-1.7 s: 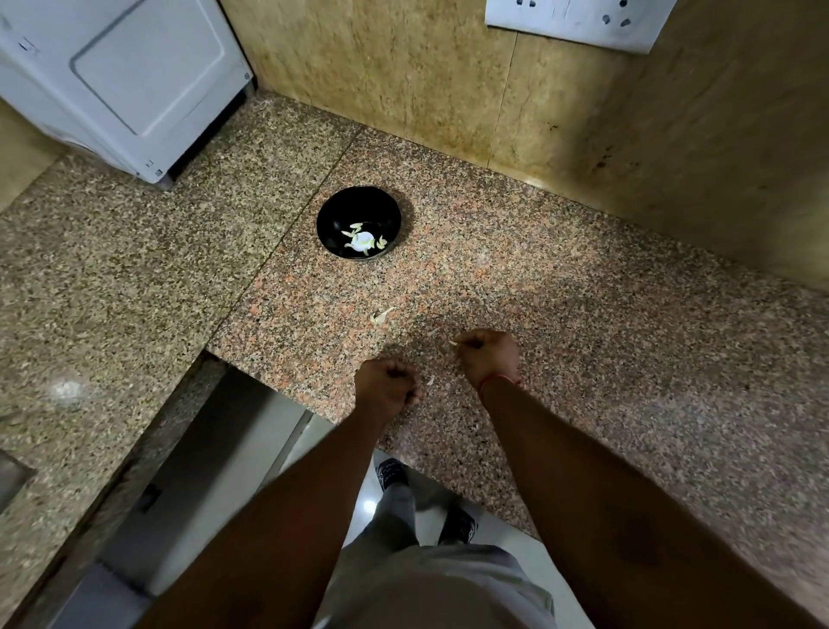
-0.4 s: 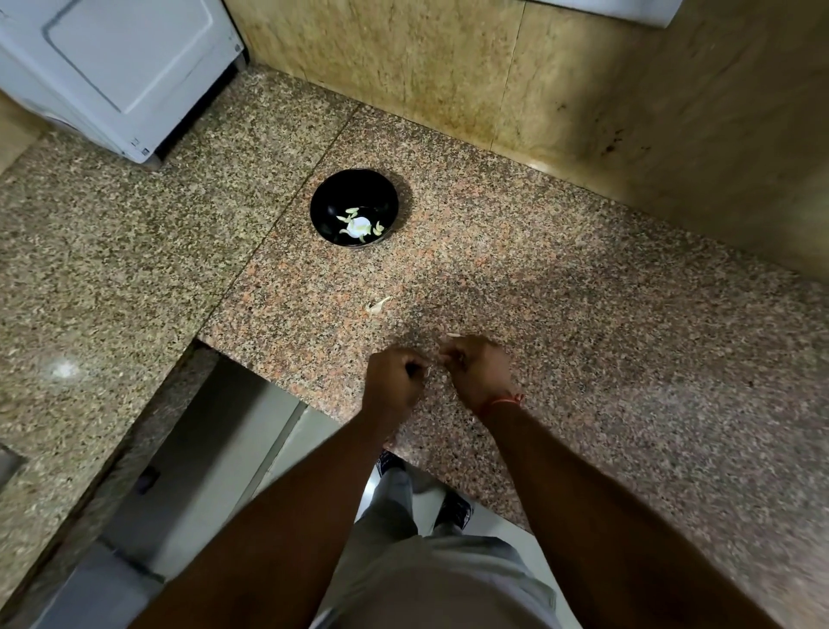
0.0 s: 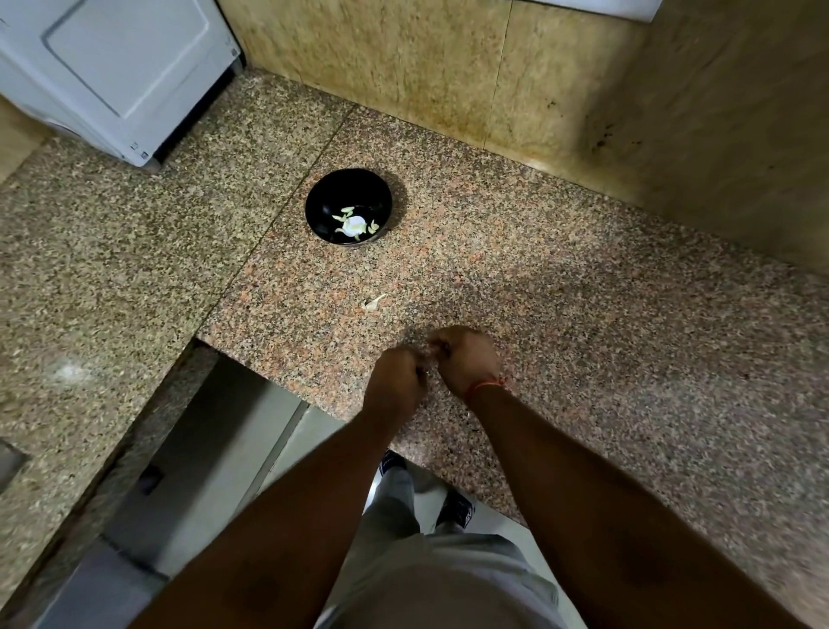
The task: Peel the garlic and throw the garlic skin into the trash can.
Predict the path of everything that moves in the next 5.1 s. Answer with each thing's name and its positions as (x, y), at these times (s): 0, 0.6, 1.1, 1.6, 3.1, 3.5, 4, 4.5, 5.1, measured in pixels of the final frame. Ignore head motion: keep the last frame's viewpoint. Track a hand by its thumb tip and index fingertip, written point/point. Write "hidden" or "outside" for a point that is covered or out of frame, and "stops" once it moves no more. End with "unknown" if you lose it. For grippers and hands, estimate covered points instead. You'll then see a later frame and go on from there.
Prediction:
bits of papery garlic skin: hidden hidden hidden hidden (358, 445) (207, 565) outside outside hidden
left hand: (413, 373)/(431, 370) (410, 378)/(410, 372) (422, 374)/(427, 368) (409, 395)/(419, 393) (353, 459)/(346, 444) (191, 585)/(182, 564) outside outside outside
right hand: (441, 347)/(430, 343) (437, 368)/(430, 365) (498, 373)/(493, 370) (474, 391)/(475, 395) (364, 459)/(357, 443) (216, 565)/(199, 577) outside outside outside

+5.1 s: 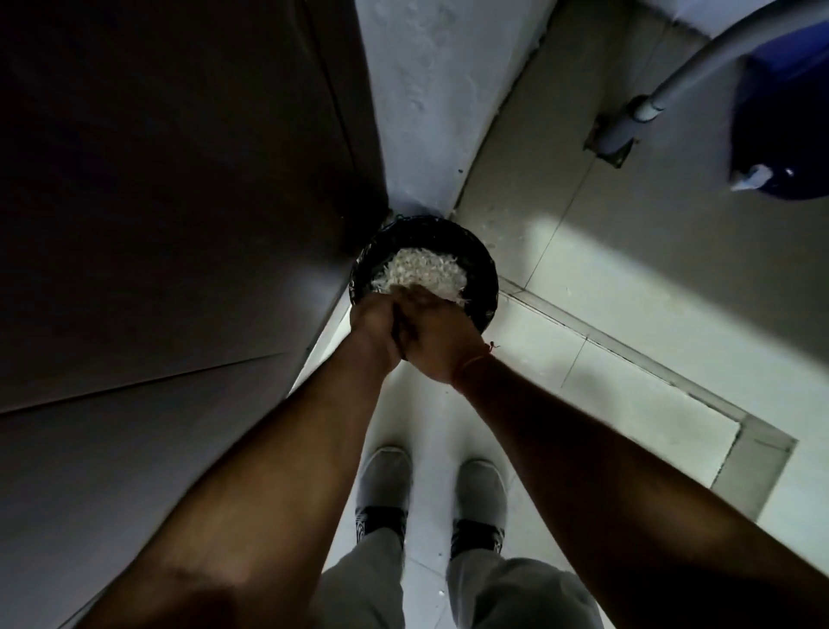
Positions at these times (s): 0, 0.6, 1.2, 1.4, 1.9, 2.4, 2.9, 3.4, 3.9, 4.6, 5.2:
left hand: (388, 299)/(403, 305) (424, 300)/(437, 310) unknown
right hand: (404, 328)/(400, 299) (460, 351)/(458, 309) unknown

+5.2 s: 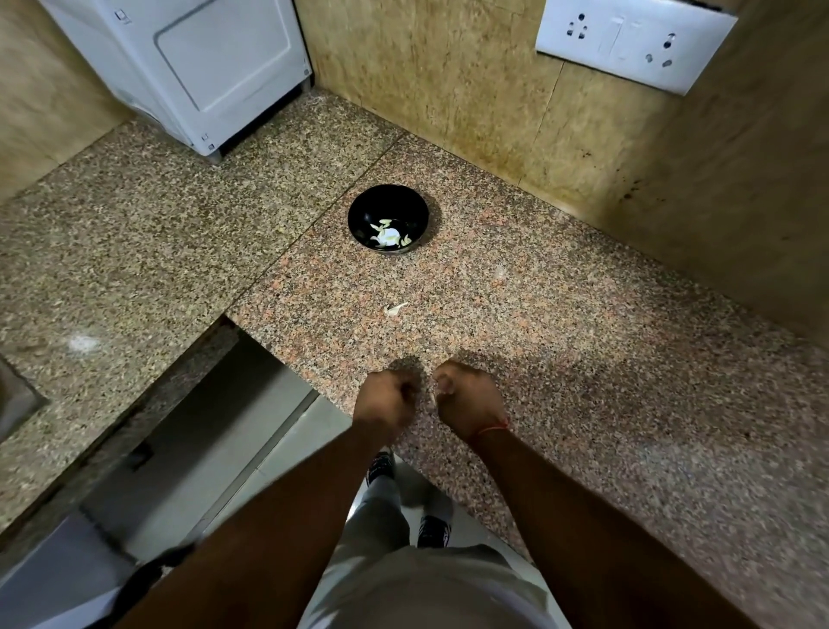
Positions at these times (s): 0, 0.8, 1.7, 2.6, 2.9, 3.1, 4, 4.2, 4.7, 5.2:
small garlic clove: (439, 385) (430, 396) (418, 408) (421, 408) (429, 408) (432, 405) (430, 406) (432, 404) (430, 405) (433, 399)
left hand: (401, 401)/(420, 393) (414, 396)/(422, 406) (406, 408)/(402, 408) (413, 414)/(418, 413) (421, 413)/(425, 415) (423, 411)/(424, 415) (423, 405)/(424, 408) (423, 405)/(425, 409) (422, 408)/(422, 411) (425, 402)/(425, 406)
right hand: (444, 396)/(437, 388) (439, 398)/(435, 402) (432, 393)/(441, 381) (433, 404)/(428, 411) (436, 413)/(436, 408) (436, 410)/(438, 402) (437, 410)/(437, 402) (437, 408)/(436, 401) stops

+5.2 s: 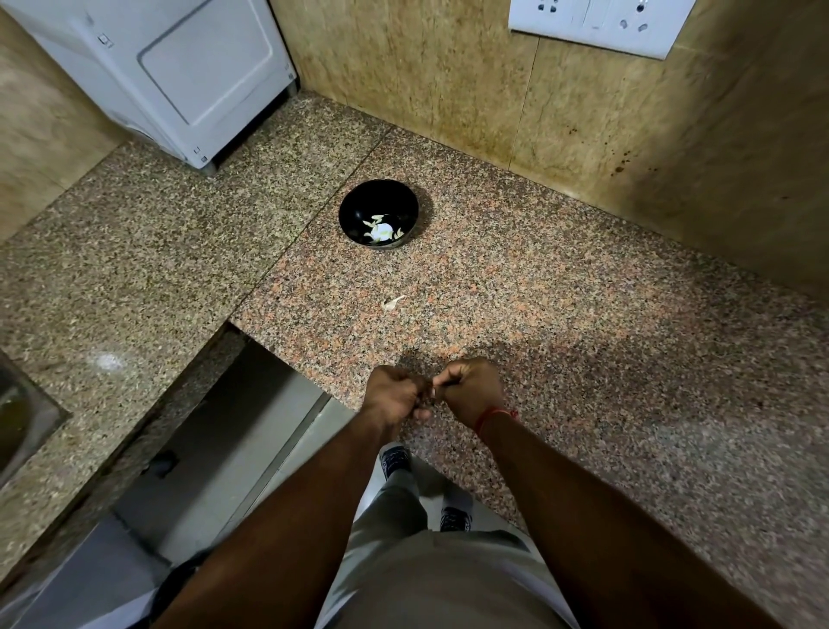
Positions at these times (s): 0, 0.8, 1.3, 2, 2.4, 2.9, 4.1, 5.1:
small garlic clove: (433, 388) (437, 367) (440, 366) (440, 366) (439, 362) stops
left hand: (425, 392)/(425, 396) (423, 375)/(428, 380) (430, 372)/(435, 369) (431, 370)/(429, 373) (431, 368)/(432, 373) (428, 361)/(432, 365) stops
right hand: (441, 392)/(437, 388) (438, 372)/(440, 362) (445, 380)/(442, 366) (443, 376)/(441, 365) (444, 371)/(442, 361) (437, 362)/(436, 354) (439, 364)/(435, 364) (444, 363)/(440, 360)

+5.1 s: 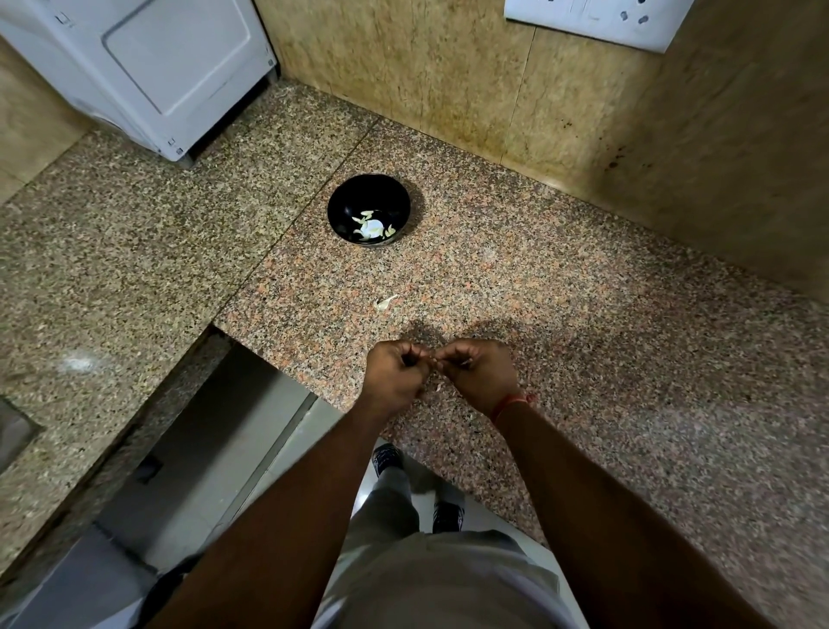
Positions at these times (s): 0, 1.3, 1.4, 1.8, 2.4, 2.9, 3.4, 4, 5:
small garlic clove: (434, 359) (448, 348) (447, 347) (451, 348) (449, 349) (443, 347) stops
left hand: (427, 367)/(431, 367) (442, 355)/(449, 352) (443, 353)/(450, 352) (443, 352)/(450, 358) (442, 355)/(445, 362) (445, 356)/(442, 358) (436, 362)/(440, 359) (434, 360)/(436, 364) (438, 361)/(439, 366)
right hand: (441, 365)/(438, 362) (453, 351)/(457, 346) (453, 351)/(457, 346) (457, 348)/(458, 346) (454, 349)/(451, 353) (451, 355)/(447, 345) (452, 351)/(442, 351) (455, 359)/(450, 362) (451, 360)/(445, 351)

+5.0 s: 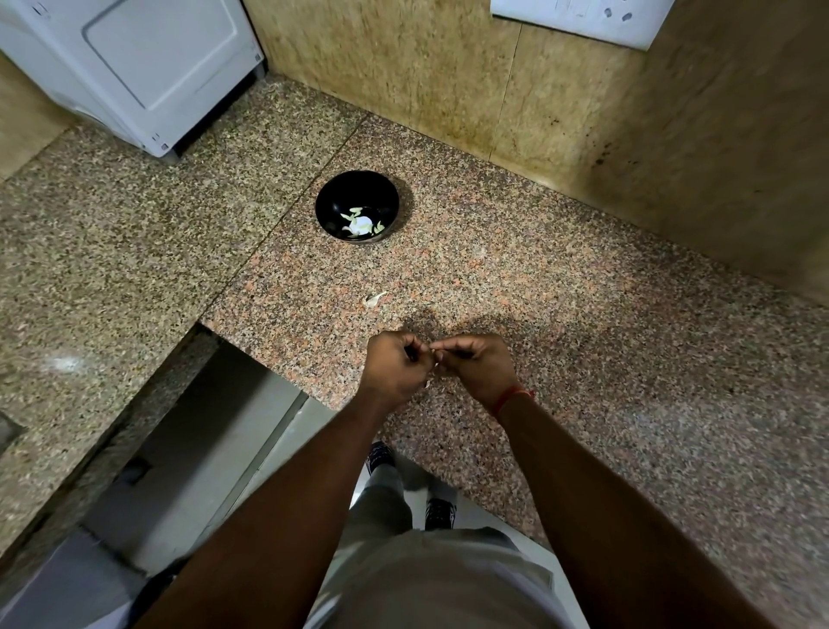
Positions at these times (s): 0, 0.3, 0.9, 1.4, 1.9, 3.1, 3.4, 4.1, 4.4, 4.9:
left hand: (427, 357)/(428, 362) (433, 357)/(429, 363) (432, 348)/(433, 358) (433, 347)/(438, 354) (424, 359)/(428, 362) (393, 391)/(391, 390) (390, 395)/(389, 392) (392, 399)/(391, 394) (392, 398)/(392, 394) (383, 405)/(380, 404)
right hand: (440, 357)/(433, 347) (442, 358)/(436, 349) (445, 350)/(437, 338) (442, 353)/(439, 339) (450, 356)/(444, 351) (444, 384)/(413, 368) (427, 396)/(420, 374) (427, 385)/(417, 371) (431, 382)/(412, 378) (412, 401)/(403, 395)

